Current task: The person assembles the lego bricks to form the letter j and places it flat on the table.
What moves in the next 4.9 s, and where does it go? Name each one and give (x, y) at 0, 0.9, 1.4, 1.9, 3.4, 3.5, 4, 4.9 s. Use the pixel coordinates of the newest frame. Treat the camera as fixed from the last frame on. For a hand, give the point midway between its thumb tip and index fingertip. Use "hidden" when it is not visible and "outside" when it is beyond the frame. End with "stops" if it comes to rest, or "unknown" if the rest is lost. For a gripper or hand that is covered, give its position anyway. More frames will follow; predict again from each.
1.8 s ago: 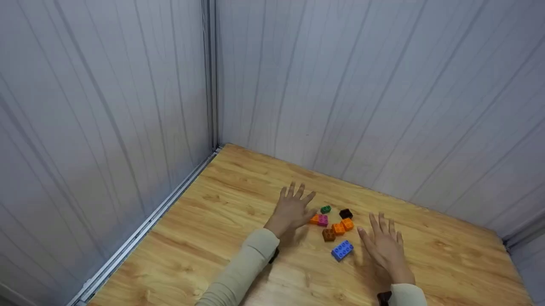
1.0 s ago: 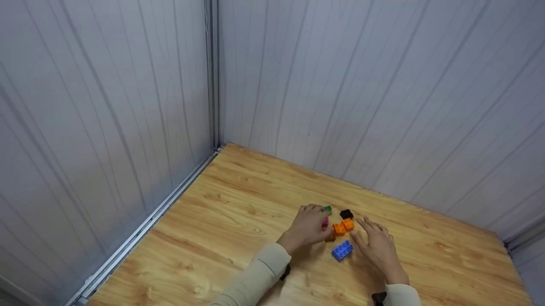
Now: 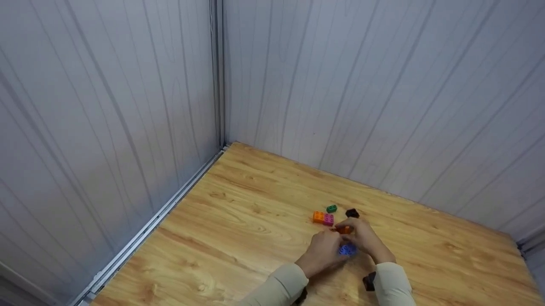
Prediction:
blue lego brick: (347, 249) (337, 246) (329, 242) (326, 240) stops
left hand: (342, 253) (329, 245) (315, 238) (318, 233) (321, 234) (321, 233) (321, 221) (316, 217)

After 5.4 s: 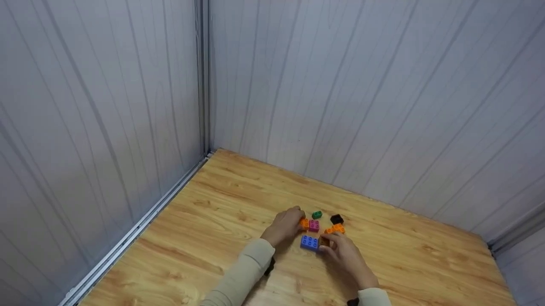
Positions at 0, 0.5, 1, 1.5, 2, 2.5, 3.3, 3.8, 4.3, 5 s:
orange lego brick: (304, 224) (307, 227) (303, 235) (304, 237) (304, 238) (304, 237) (308, 241) hidden hidden hidden
left hand: (302, 224) (304, 225) (301, 233) (302, 235) (303, 235) (303, 236) (317, 243) stops
right hand: (317, 240) (317, 240) (317, 240) (317, 241) (317, 241) (317, 240) (327, 230) stops

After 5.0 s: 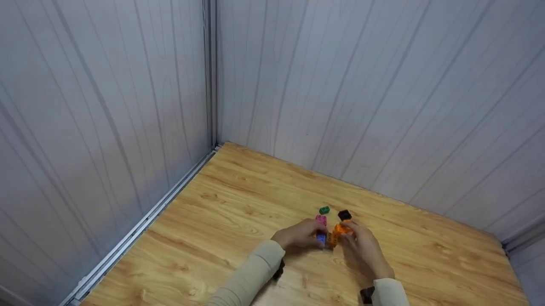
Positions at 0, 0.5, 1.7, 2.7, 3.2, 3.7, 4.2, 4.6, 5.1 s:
right hand: (338, 228) (337, 226) (331, 233) (330, 235) (330, 235) (331, 235) (340, 235) (345, 228) (348, 222)

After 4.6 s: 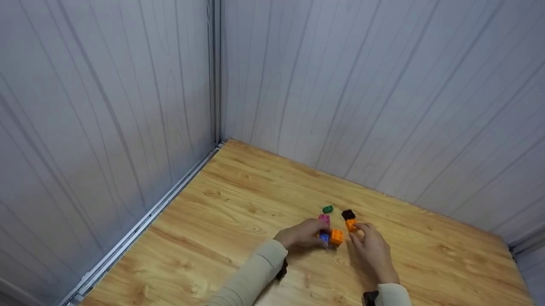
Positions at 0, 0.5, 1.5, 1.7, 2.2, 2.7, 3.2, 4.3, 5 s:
orange lego brick: (352, 225) (351, 224) (353, 225) (352, 226) (351, 231) (350, 230) (348, 227) (338, 231) (338, 231)
right hand: (348, 228) (351, 222) (352, 223) (353, 225) (352, 229) (350, 228) (347, 225) (337, 228) (337, 231)

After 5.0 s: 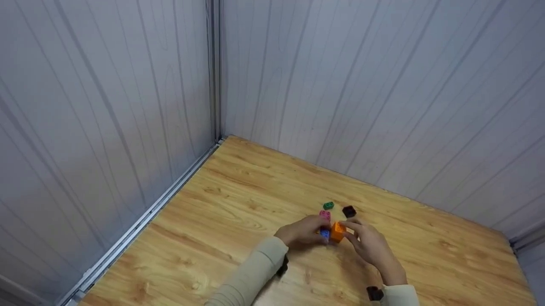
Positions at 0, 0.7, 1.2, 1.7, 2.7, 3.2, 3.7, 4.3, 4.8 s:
pink lego brick: (324, 215) (324, 215) (324, 215) (324, 215) (324, 214) (324, 214) (331, 214) (339, 215) (344, 217)
right hand: (338, 228) (337, 228) (338, 225) (342, 215) (326, 213) (324, 212) (331, 210) (339, 212) (344, 213)

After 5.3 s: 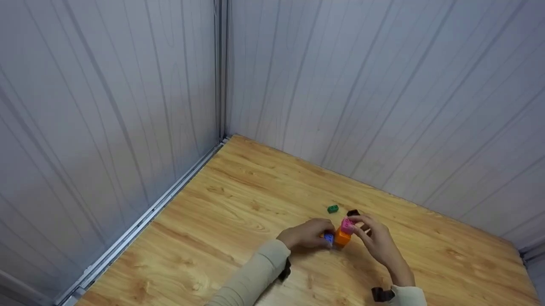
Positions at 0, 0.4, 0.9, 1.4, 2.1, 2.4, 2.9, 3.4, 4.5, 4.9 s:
right hand: (346, 222) (345, 225) (345, 226) (343, 227) (343, 227) (347, 222) (353, 218) (356, 217) (352, 213) (351, 211)

